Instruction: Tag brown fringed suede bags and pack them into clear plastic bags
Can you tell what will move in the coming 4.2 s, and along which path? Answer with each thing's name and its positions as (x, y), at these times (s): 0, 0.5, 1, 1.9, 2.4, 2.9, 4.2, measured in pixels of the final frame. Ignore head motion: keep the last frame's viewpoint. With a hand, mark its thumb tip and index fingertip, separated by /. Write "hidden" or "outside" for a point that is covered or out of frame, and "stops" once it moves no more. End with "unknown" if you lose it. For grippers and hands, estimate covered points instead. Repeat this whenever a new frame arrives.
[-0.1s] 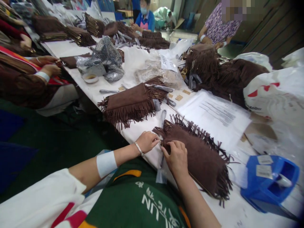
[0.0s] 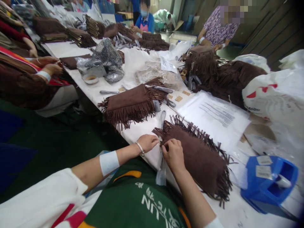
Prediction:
brown fringed suede bag: (197, 158) (194, 156) (196, 156) (195, 157) (197, 155) (194, 155) (193, 154)
left hand: (160, 141)/(159, 144) (157, 138)/(160, 136) (166, 133)/(167, 132) (148, 146)/(149, 144) (160, 139)/(159, 146) (171, 132)/(173, 135) (185, 165)/(205, 164)
right hand: (164, 145)/(164, 147) (167, 154)/(167, 140) (161, 138)/(166, 136) (169, 158)/(167, 145) (181, 158)/(177, 144) (178, 162)/(173, 149) (239, 197)/(211, 175)

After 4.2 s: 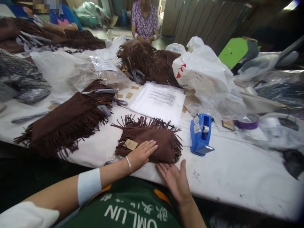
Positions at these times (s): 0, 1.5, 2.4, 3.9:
brown fringed suede bag: (150, 143) (140, 144) (135, 133) (124, 148)
left hand: (146, 157)/(158, 147) (116, 125)/(120, 134) (132, 123)/(139, 127) (100, 129)/(109, 135)
right hand: (183, 159)/(165, 154) (160, 131)/(155, 134) unknown

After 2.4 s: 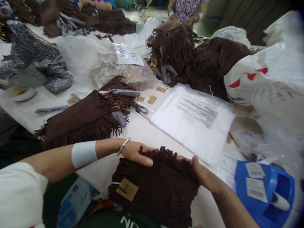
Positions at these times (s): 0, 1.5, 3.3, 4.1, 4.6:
brown fringed suede bag: (154, 189) (134, 206) outside (146, 218) (149, 204)
left hand: (152, 164)/(160, 163) (106, 161)/(119, 161) (81, 203)/(84, 213) (127, 159)/(137, 155) (170, 136)/(174, 131)

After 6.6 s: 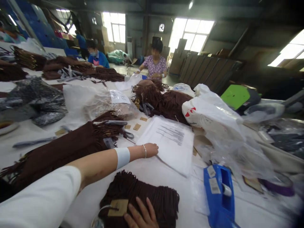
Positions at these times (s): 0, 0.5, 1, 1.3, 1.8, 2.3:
left hand: (154, 153)/(154, 155) (152, 156)/(152, 156) (159, 154)/(155, 152) (161, 150)/(161, 149) (159, 137)/(159, 138) (162, 157)/(160, 152)

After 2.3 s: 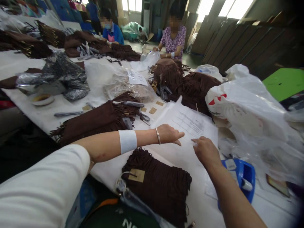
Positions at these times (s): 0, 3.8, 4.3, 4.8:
brown fringed suede bag: (156, 185) (163, 164) (162, 165) hidden
clear plastic bag with printed text: (185, 133) (160, 181) (157, 186) (161, 188)
left hand: (180, 141)/(178, 136) (126, 173)/(133, 164) (114, 189)/(123, 176) (125, 185)/(139, 184)
right hand: (197, 145)/(193, 140) (144, 178)/(138, 169) (155, 191)/(146, 180) unknown

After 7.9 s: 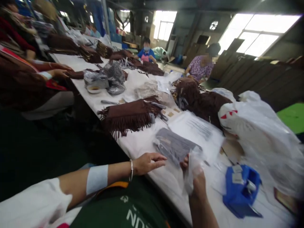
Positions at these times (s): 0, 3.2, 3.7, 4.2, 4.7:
small white patch: hidden hidden hidden (178, 142) (171, 153)

